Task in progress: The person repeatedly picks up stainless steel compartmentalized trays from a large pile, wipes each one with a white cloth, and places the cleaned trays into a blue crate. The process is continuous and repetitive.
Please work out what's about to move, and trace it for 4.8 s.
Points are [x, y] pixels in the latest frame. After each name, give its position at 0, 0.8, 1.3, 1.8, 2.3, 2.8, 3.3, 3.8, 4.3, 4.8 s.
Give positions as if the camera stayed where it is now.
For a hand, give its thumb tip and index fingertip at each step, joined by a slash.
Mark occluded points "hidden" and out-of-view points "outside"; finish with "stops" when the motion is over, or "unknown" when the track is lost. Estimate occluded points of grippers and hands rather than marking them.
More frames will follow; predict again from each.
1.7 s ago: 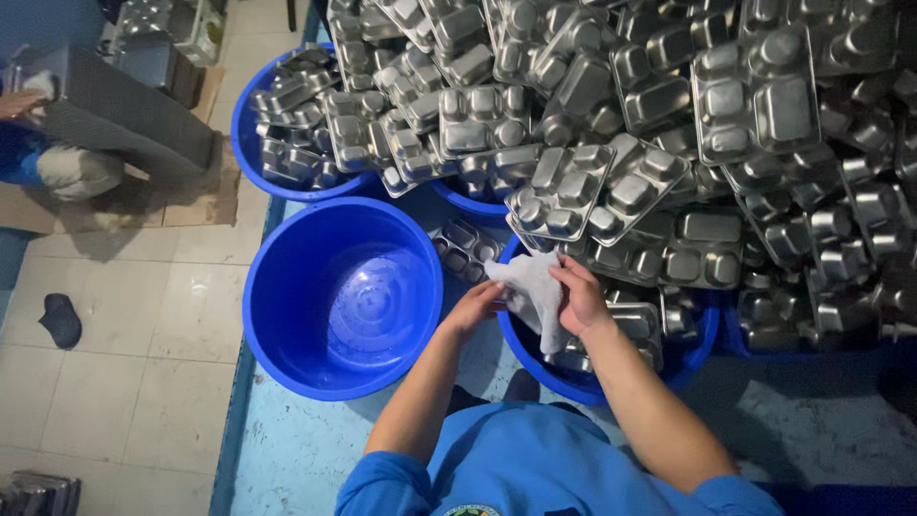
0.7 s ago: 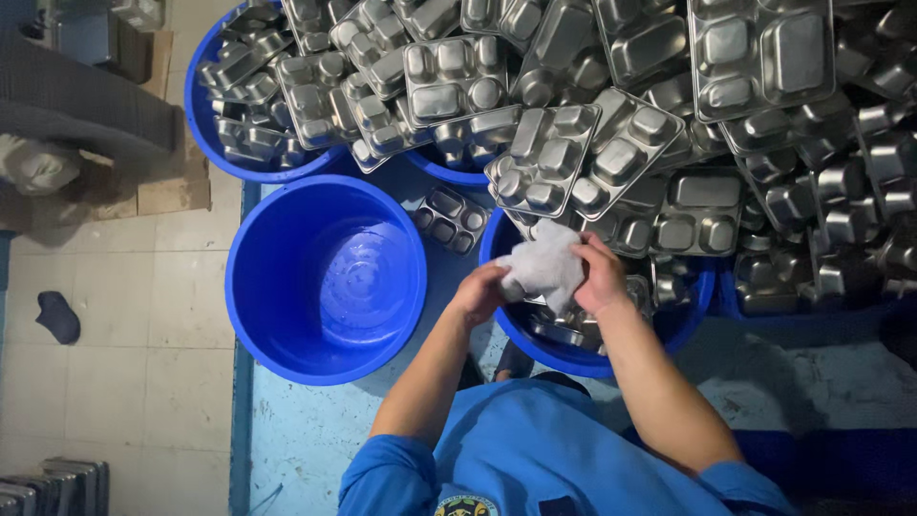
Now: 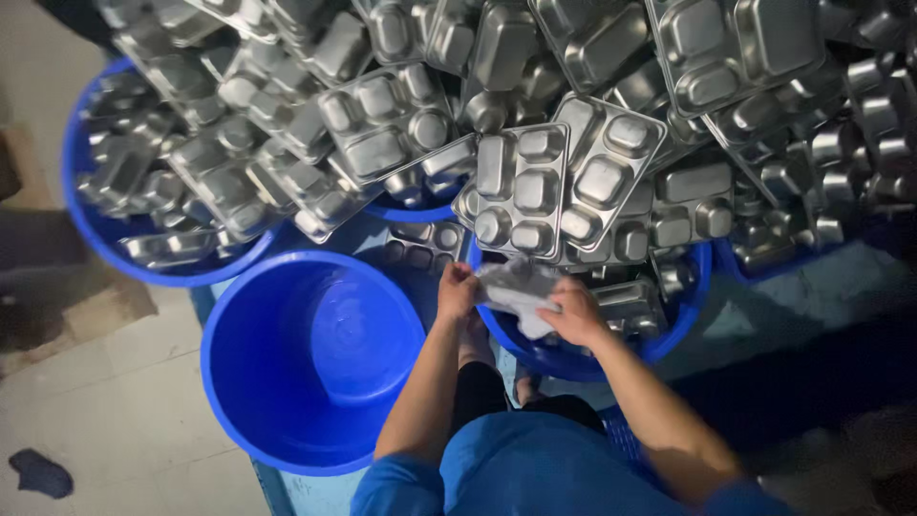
white cloth: [517, 294] [532, 277] [541, 301] [534, 401] outside outside outside outside outside outside
steel compartment tray: [519, 191] [524, 195] [520, 213] [539, 289] [540, 359] [634, 452] [785, 514] outside outside [808, 474]
left hand: [476, 276]/[469, 265] [493, 238]/[477, 233] [508, 264]/[472, 232] [485, 334]/[479, 292] [405, 406]/[438, 355] [432, 493]/[470, 424] [556, 481]/[611, 454] outside/[776, 504] outside outside/[723, 492]
right hand: [537, 311]/[549, 299] [559, 269]/[556, 251] [568, 289]/[569, 268] [534, 393]/[515, 357] outside outside outside outside outside outside

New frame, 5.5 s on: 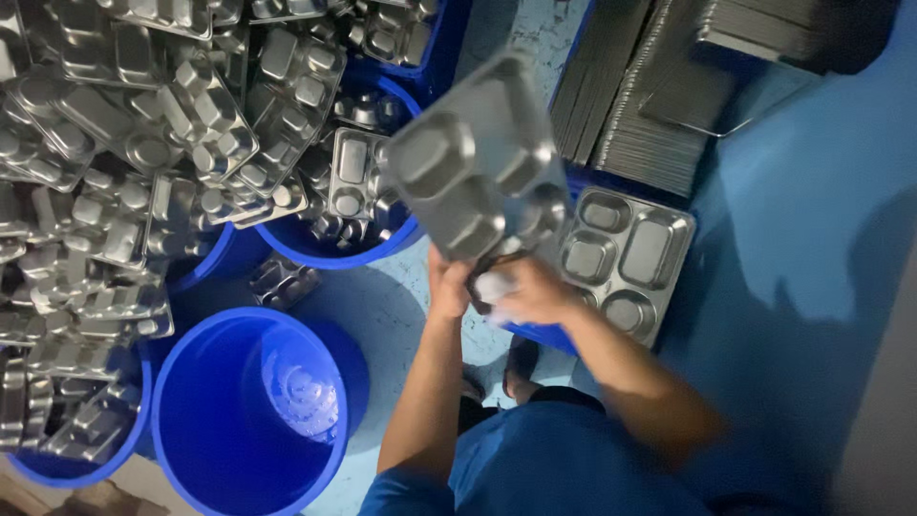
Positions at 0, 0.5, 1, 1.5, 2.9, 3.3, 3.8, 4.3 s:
white cloth: [494, 290] [707, 259] [505, 273] [329, 306] [290, 126] [300, 113] [318, 149] [224, 155]
steel compartment tray: [477, 172] [607, 257] [530, 228] stops
steel compartment tray: [205, 118] [205, 118] [205, 118] [205, 118] [172, 92] [181, 99] [193, 142] [156, 134]
left hand: [466, 262]/[465, 222] [562, 260]/[557, 243] [476, 298]/[450, 246] [339, 287]/[338, 274] [225, 162]/[221, 162] [193, 159]/[206, 159] [182, 176]/[200, 169] [199, 189]/[222, 183]
right hand: [500, 302]/[490, 276] [721, 238]/[727, 225] [531, 270]/[506, 251] [365, 279]/[358, 267] [282, 120]/[291, 129] [294, 113]/[292, 119] [308, 137]/[314, 142] [238, 194]/[232, 146]

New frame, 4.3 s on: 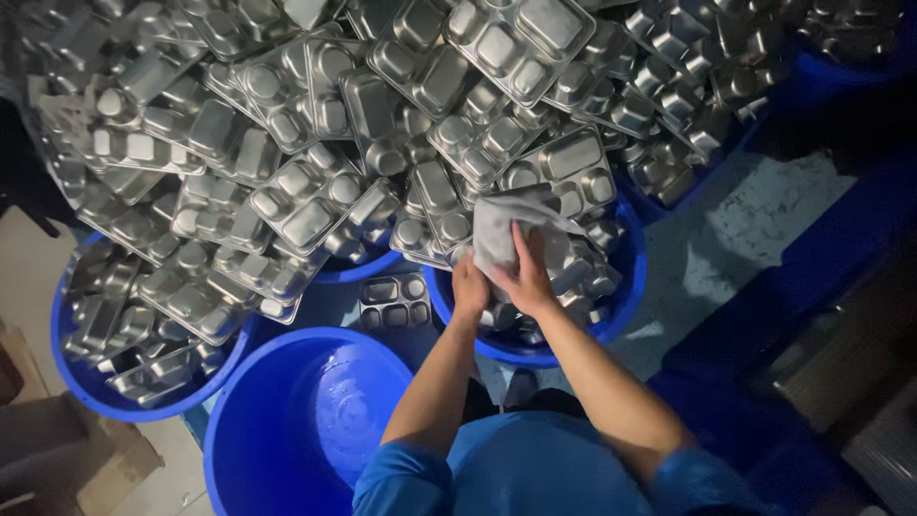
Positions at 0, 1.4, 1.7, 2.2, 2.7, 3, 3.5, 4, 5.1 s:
white cloth: [509, 232] [604, 340] [780, 258] [711, 363] [831, 440] outside outside outside [515, 375]
steel compartment tray: [519, 215] [523, 194] [663, 268] [692, 325] [718, 430] [828, 512] outside outside hidden
left hand: [469, 251]/[485, 252] [437, 254]/[456, 229] [578, 329]/[574, 317] [708, 448]/[734, 397] [628, 366]/[634, 346] [718, 410]/[718, 399] [755, 500]/[747, 442] outside/[703, 474] [479, 392]/[487, 356]
right hand: [495, 273]/[522, 229] [609, 277]/[570, 258] [799, 257]/[736, 216] [703, 361]/[693, 338] [791, 432]/[795, 412] outside outside outside [561, 381]/[536, 342]

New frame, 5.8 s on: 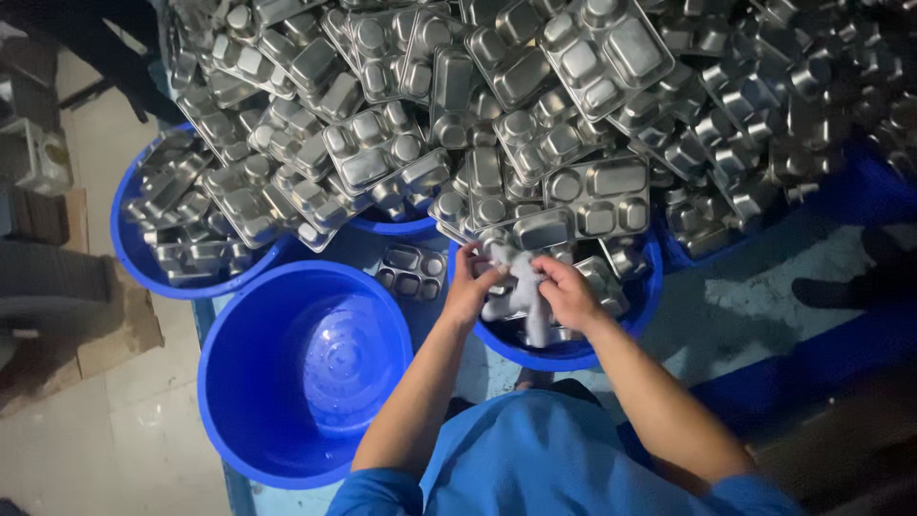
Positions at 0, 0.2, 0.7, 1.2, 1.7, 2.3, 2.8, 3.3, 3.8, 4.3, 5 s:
white cloth: [519, 290] [531, 312] [502, 239] [521, 221] [566, 118] [567, 120] [579, 152] [634, 223] [502, 301] [554, 139] [597, 134]
steel compartment tray: [605, 54] [605, 54] [605, 54] [605, 54] [602, 45] [579, 63] [594, 90] [535, 218] [512, 171] [508, 240] [510, 240]
left hand: [501, 272]/[483, 244] [514, 302]/[516, 278] [467, 250]/[477, 248] [525, 221]/[534, 220] [469, 164]/[476, 166] [473, 148]/[481, 152] [469, 137]/[482, 147] [459, 185]/[495, 188] [508, 204]/[508, 175] [480, 349]/[498, 254] [452, 360]/[477, 264]
right hand: [539, 282]/[526, 273] [545, 279]/[532, 280] [555, 224]/[566, 229] [543, 225]/[533, 224] [603, 114]/[591, 99] [584, 113]/[583, 109] [601, 147]/[605, 139] [621, 229]/[619, 225] [538, 277]/[507, 266] [564, 165]/[541, 162] [603, 144]/[572, 148]

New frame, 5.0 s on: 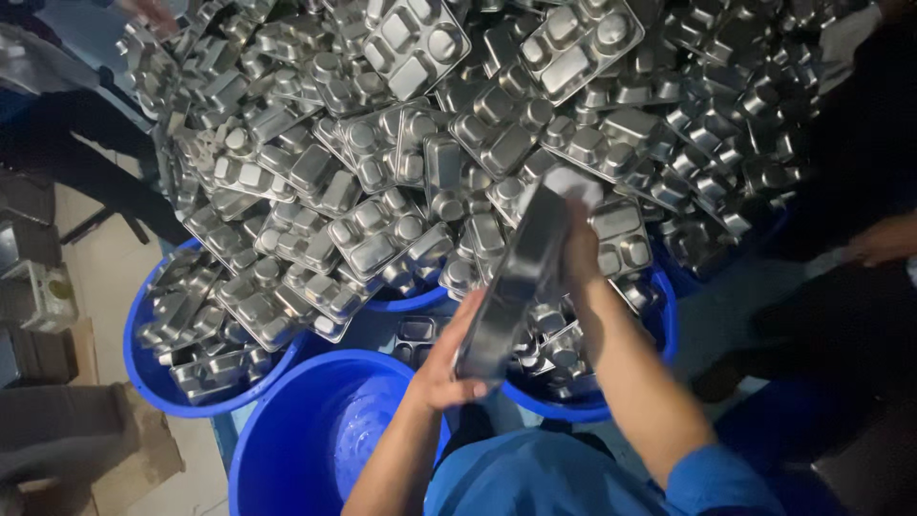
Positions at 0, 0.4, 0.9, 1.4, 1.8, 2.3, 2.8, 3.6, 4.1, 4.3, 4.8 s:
white cloth: [570, 189] [502, 278] [530, 280] [525, 241] [574, 186] [591, 336] [630, 364] [653, 289] [686, 321] [669, 397] [707, 345]
steel compartment tray: [513, 284] [436, 245] [436, 244] [496, 266] [537, 283] [523, 264] [528, 260] [573, 294] [628, 337] [611, 331] [634, 319]
left hand: [481, 390]/[491, 303] [396, 278]/[417, 247] [371, 301]/[400, 260] [472, 324]/[482, 257] [511, 417]/[540, 310] [472, 282]/[426, 227] [458, 309]/[482, 280] [502, 340]/[525, 292] [554, 390]/[567, 312] [543, 380]/[562, 321] [566, 386]/[582, 312]
right hand: [576, 196]/[551, 202] [505, 331]/[498, 309] [547, 279]/[538, 271] [550, 284]/[546, 249] [603, 217]/[549, 213] [574, 319]/[568, 301] [621, 340]/[624, 326] [615, 333]/[626, 312] [665, 313]/[681, 284] [660, 360]/[651, 350] [622, 380]/[671, 345]

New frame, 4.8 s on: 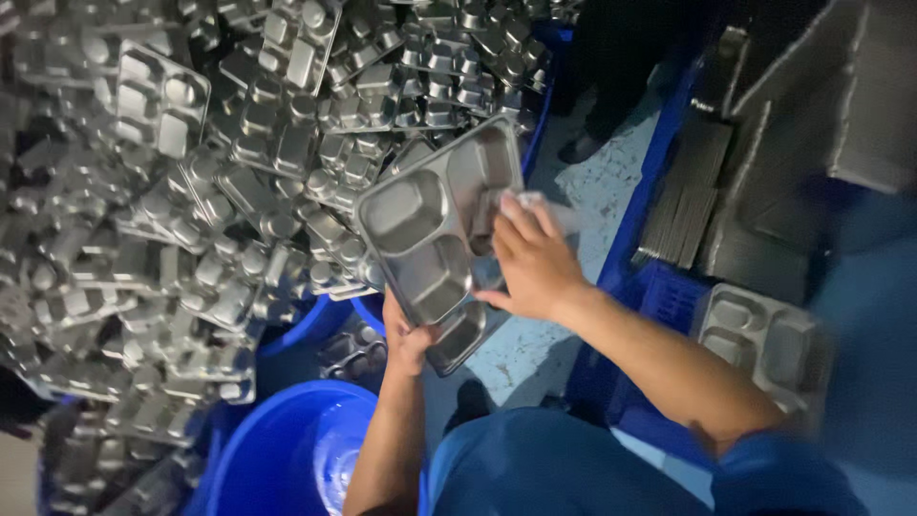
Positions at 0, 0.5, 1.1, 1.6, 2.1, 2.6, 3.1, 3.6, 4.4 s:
white cloth: [533, 218] [521, 259] [557, 262] [643, 357] [798, 424] [756, 389] [528, 365] [453, 320] [463, 307]
steel compartment tray: [444, 244] [445, 242] [457, 244] [575, 286] [787, 373] [770, 374] [770, 374] [770, 374] hidden
left hand: [433, 333]/[418, 260] [426, 328]/[414, 261] [437, 325]/[441, 260] [531, 325]/[537, 315] [705, 357]/[678, 327] [728, 399]/[718, 330] [517, 363]/[521, 349] [458, 324]/[462, 315] [371, 287]/[358, 289]
right hand: [488, 290]/[510, 235] [473, 302]/[481, 244] [455, 285]/[497, 199] [662, 324]/[665, 311] [830, 426]/[816, 419] [808, 399]/[801, 375] [534, 342]/[525, 327] [471, 328]/[464, 317] [471, 298]/[468, 304]

